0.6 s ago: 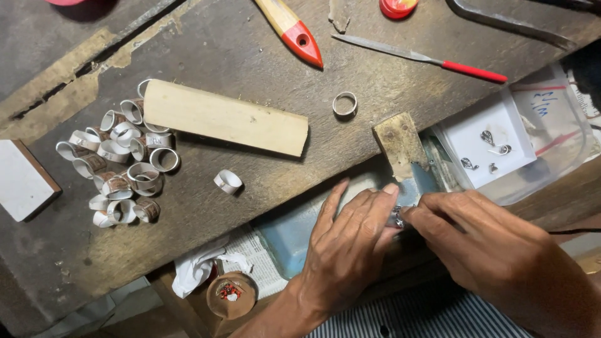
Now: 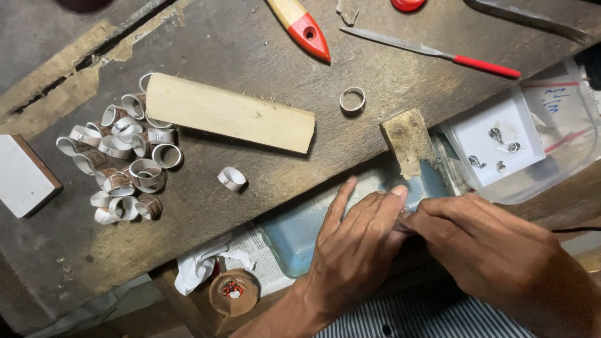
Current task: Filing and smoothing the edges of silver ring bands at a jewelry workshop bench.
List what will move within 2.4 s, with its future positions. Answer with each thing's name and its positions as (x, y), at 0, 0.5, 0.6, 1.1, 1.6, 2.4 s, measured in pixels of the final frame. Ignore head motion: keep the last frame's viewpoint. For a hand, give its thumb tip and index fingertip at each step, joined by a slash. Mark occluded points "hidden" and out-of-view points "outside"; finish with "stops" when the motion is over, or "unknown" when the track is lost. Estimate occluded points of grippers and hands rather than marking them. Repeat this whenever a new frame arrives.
left hand: (402, 224)/(405, 203) (404, 231)/(409, 205) (400, 228)/(409, 210) (404, 225)/(406, 220) (410, 227)/(406, 194) (410, 226)/(407, 200)
right hand: (427, 234)/(404, 218) (425, 235)/(406, 222) (425, 238)/(404, 223) (434, 240)/(413, 225) (523, 182)/(535, 144) (505, 170)/(524, 157)

